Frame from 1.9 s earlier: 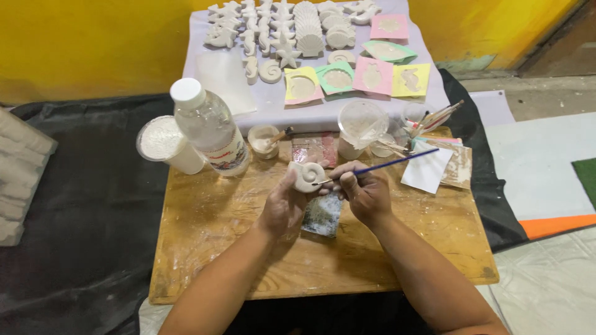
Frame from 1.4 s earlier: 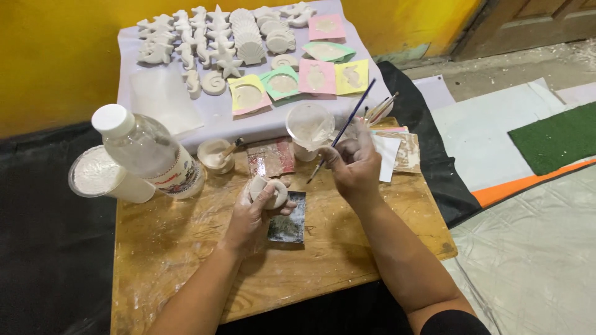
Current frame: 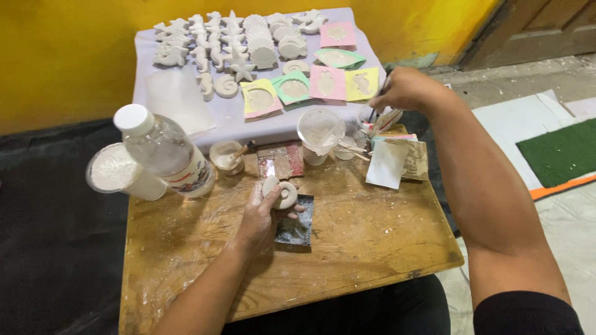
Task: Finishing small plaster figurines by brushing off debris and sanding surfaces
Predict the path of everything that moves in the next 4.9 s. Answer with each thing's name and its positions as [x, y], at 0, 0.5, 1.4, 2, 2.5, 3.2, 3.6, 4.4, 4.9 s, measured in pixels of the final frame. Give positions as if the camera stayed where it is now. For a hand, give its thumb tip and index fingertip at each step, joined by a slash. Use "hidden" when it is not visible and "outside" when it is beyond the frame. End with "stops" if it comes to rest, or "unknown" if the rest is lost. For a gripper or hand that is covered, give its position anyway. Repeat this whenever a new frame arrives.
white plaster spiral shell: [280, 194] [284, 189] [328, 183] [322, 189] [282, 204] [264, 201] [278, 205] [282, 201] [292, 204]
black sandpaper square: [294, 221] [294, 221] [291, 219] [259, 213] [239, 216] stops
worn red sandpaper square: [280, 160] [280, 160] [280, 160] [280, 160] [280, 160] [280, 160] [294, 168] [283, 162] [283, 162]
left hand: [277, 187]/[279, 185] [281, 187]/[279, 185] [292, 205]/[294, 184] [268, 191]/[266, 178] [274, 189]/[277, 203] [257, 182]/[265, 194] [268, 189]/[273, 197] [269, 182]/[281, 182] [286, 194]/[287, 188]
right hand: [368, 105]/[380, 111] [385, 69]/[394, 62] [328, 203]/[332, 175] [324, 209]/[326, 181] [301, 242]/[299, 204] [302, 220]/[308, 195] [300, 234]/[298, 196] [316, 222]/[328, 198] [325, 242]/[325, 204]

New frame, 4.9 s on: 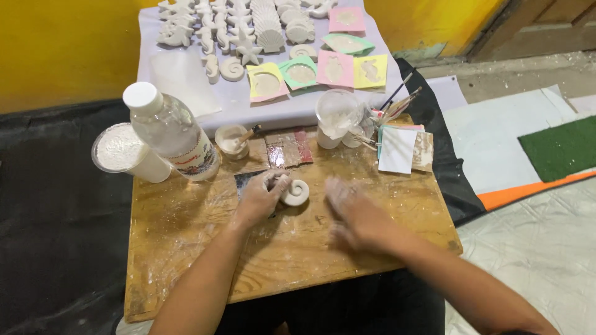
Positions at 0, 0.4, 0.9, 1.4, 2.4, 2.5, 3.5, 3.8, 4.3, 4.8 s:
white plaster spiral shell: [294, 192] [299, 190] [302, 188] [303, 186] [303, 186] [303, 186] [303, 186] [301, 186] [329, 177] [296, 135]
clear plastic bag: hidden hidden hidden hidden [186, 63] [184, 61] [280, 205] [275, 208] [276, 212] [274, 218]
left hand: [289, 181]/[289, 175] [300, 195]/[293, 173] [302, 213]/[291, 167] [311, 203]/[294, 168] [287, 172]/[281, 161] [287, 171]/[280, 165] [271, 162]/[272, 166] [273, 167]/[271, 174] [277, 172]/[274, 176] [288, 184]/[283, 183]
right hand: [326, 229]/[327, 191] [337, 208]/[340, 178] [328, 186]/[327, 184] [242, 114]/[247, 109] [197, 77]/[213, 77] [198, 72]/[209, 73] [319, 195]/[319, 192] [301, 205]/[306, 174] [326, 197]/[331, 166] [299, 136]/[299, 118]

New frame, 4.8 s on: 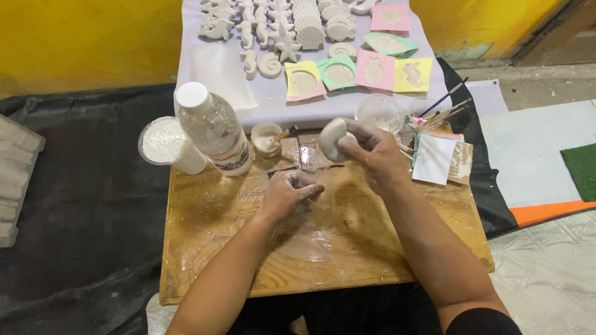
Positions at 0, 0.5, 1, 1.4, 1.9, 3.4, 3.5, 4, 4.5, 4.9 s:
white plaster spiral shell: [335, 140] [328, 150] [322, 163] [321, 158] [325, 157] [330, 155] [330, 156] [327, 160] [322, 172] [320, 189]
left hand: [324, 189]/[318, 188] [327, 192]/[322, 189] [329, 197]/[323, 189] [328, 191]/[323, 188] [320, 168]/[325, 191] [324, 183]/[316, 173] [323, 184]/[315, 173] [315, 172]/[315, 166] [309, 164]/[319, 172] [299, 168]/[309, 172]
right hand: [340, 143]/[341, 124] [329, 158]/[338, 131] [327, 169]/[333, 147] [326, 167]/[329, 133] [326, 163]/[332, 138] [331, 161]/[342, 139] [332, 161]/[343, 139] [329, 163]/[337, 143] [321, 165]/[328, 153] [320, 164]/[320, 167]

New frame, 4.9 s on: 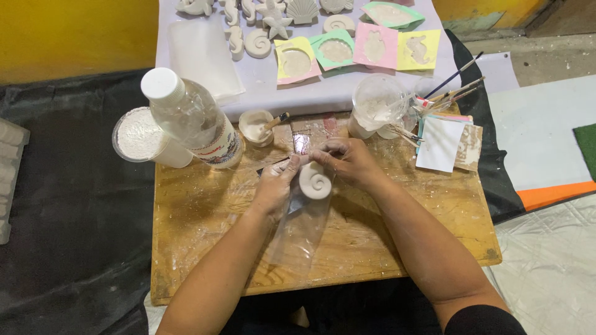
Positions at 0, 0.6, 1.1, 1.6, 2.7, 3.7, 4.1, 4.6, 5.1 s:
white plaster spiral shell: [315, 181] [309, 183] [325, 207] [316, 203] [311, 190] [298, 166] [309, 175] stops
clear plastic bag: [303, 216] [306, 210] [328, 190] [312, 174] [324, 164] [344, 164] [347, 177] [350, 179] [347, 174]
left hand: [291, 161]/[301, 163] [284, 156]/[300, 154] [314, 169]/[319, 161] [290, 155]/[303, 156] [329, 202]/[323, 189] [307, 165]/[299, 162] [318, 178]/[313, 168] [316, 178]/[317, 168] [316, 173]/[315, 166]
right hand: [313, 156]/[313, 158] [322, 156]/[327, 153] [328, 138]/[334, 135] [314, 200]/[308, 177] [327, 146]/[327, 146] [454, 123]/[456, 128] [477, 75]/[488, 65] [517, 70]/[503, 54] [459, 88]/[467, 95]

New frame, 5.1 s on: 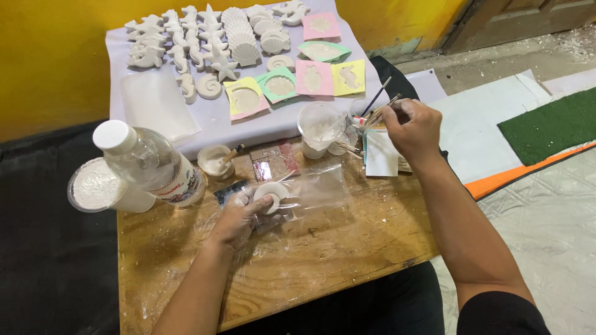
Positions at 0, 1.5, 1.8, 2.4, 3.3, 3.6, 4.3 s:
white plaster spiral shell: [270, 196] [266, 191] [266, 191] [267, 193] [269, 200] [271, 209] [268, 206]
thin red paintbrush: [383, 110] [391, 152] [392, 154] [336, 163] [300, 175] [296, 183] [295, 182]
right hand: [382, 105]/[389, 110] [415, 149]/[415, 149] [414, 150]/[414, 149] [364, 160]/[363, 156] [328, 171]/[327, 168] [318, 177]/[319, 174] [342, 179]/[342, 180]

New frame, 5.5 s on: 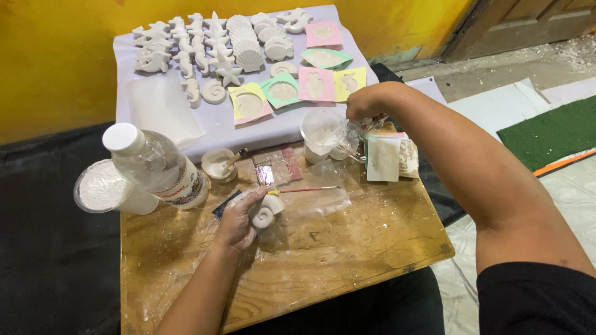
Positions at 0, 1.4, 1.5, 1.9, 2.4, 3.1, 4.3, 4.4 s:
white plaster spiral shell: [266, 211] [263, 203] [263, 204] [260, 201] [260, 200] [258, 202] [269, 216] [271, 217]
clear plastic bag: [307, 199] [301, 190] [301, 191] [292, 181] [285, 183] [288, 184] [299, 203] [299, 204]
thin red paintbrush: [298, 191] [291, 181] [291, 181] [282, 176] [280, 174] [284, 172] [297, 190] [297, 190]
small red and white paint tube: hidden [342, 158] [336, 160] [314, 162] [290, 190] [293, 189] [305, 210] [306, 210]
left hand: [263, 192]/[266, 192] [258, 189]/[258, 184] [259, 189]/[259, 183] [254, 186]/[255, 182] [252, 185]/[251, 182] [247, 188]/[249, 184] [272, 199]/[262, 191] [273, 200]/[261, 186]
right hand: [358, 119]/[365, 115] [338, 166]/[336, 149] [333, 168]/[336, 157] [320, 159]/[320, 147] [314, 153]/[310, 152] [306, 185]/[319, 171] [320, 196]/[328, 198] [319, 197]/[327, 199]

